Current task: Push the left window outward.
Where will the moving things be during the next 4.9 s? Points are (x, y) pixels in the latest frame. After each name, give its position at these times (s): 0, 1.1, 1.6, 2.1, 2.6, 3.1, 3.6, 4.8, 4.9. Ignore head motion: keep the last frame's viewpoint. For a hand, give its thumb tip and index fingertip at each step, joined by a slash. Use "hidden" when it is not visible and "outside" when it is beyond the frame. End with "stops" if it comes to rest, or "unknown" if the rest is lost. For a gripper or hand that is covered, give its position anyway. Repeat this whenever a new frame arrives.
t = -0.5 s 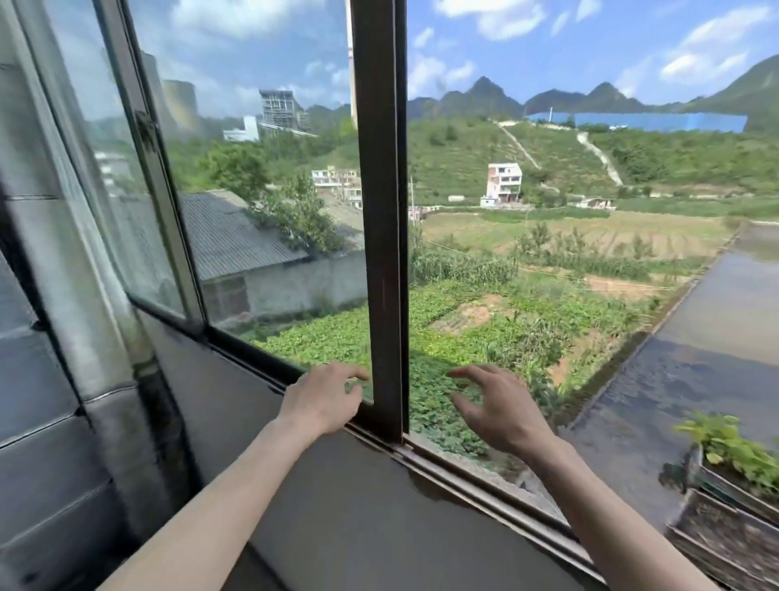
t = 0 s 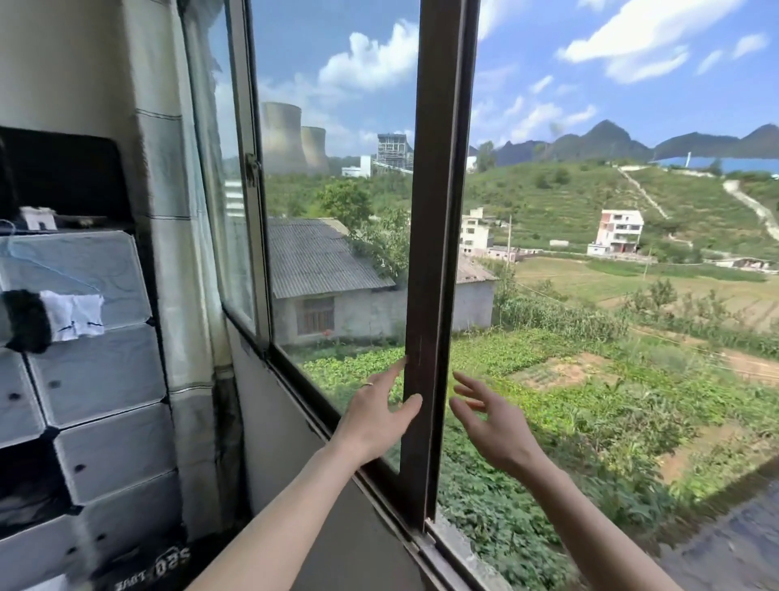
left hand: (422, 394)/(411, 354) (357, 396)/(372, 374) (231, 324)/(247, 311) (200, 221)/(210, 207) (242, 189)/(234, 161) (252, 186)/(246, 167) (236, 156)/(244, 161) (276, 242)/(280, 216) (288, 268)/(293, 239)
right hand: (448, 399)/(450, 371) (424, 405)/(441, 378) (273, 330)/(281, 313) (235, 209)/(243, 192) (260, 184)/(264, 155) (271, 187)/(271, 156) (271, 188)/(273, 158) (286, 249)/(294, 226) (300, 285)/(313, 262)

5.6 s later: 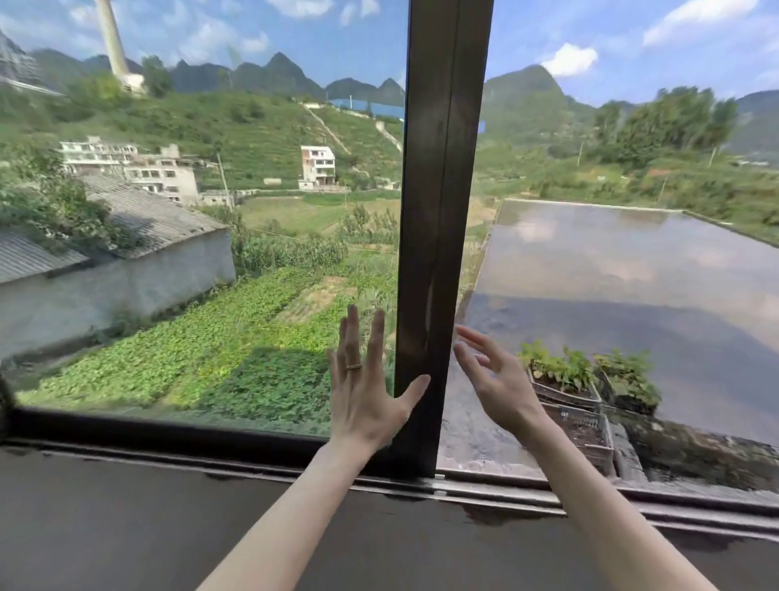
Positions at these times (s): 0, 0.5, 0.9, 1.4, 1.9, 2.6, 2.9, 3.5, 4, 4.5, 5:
dark-framed sliding glass window sash: (231, 158) (266, 190) (248, 180) (133, 133) outside outside outside outside outside outside outside
left hand: (427, 375)/(376, 308) (458, 381)/(379, 317) (431, 376)/(361, 311) (342, 364)/(265, 300) (207, 352)/(139, 307) (66, 336)/outside (27, 330)/outside outside outside outside (116, 428)/(123, 416)
right hand: (452, 347)/(449, 326) (454, 333)/(431, 341) (430, 329)/(404, 331) (330, 314)/(307, 320) (194, 304)/(179, 309) (52, 295)/(42, 300) (12, 291)/(4, 294) outside outside (38, 337)/(51, 325) (149, 432)/(179, 425)

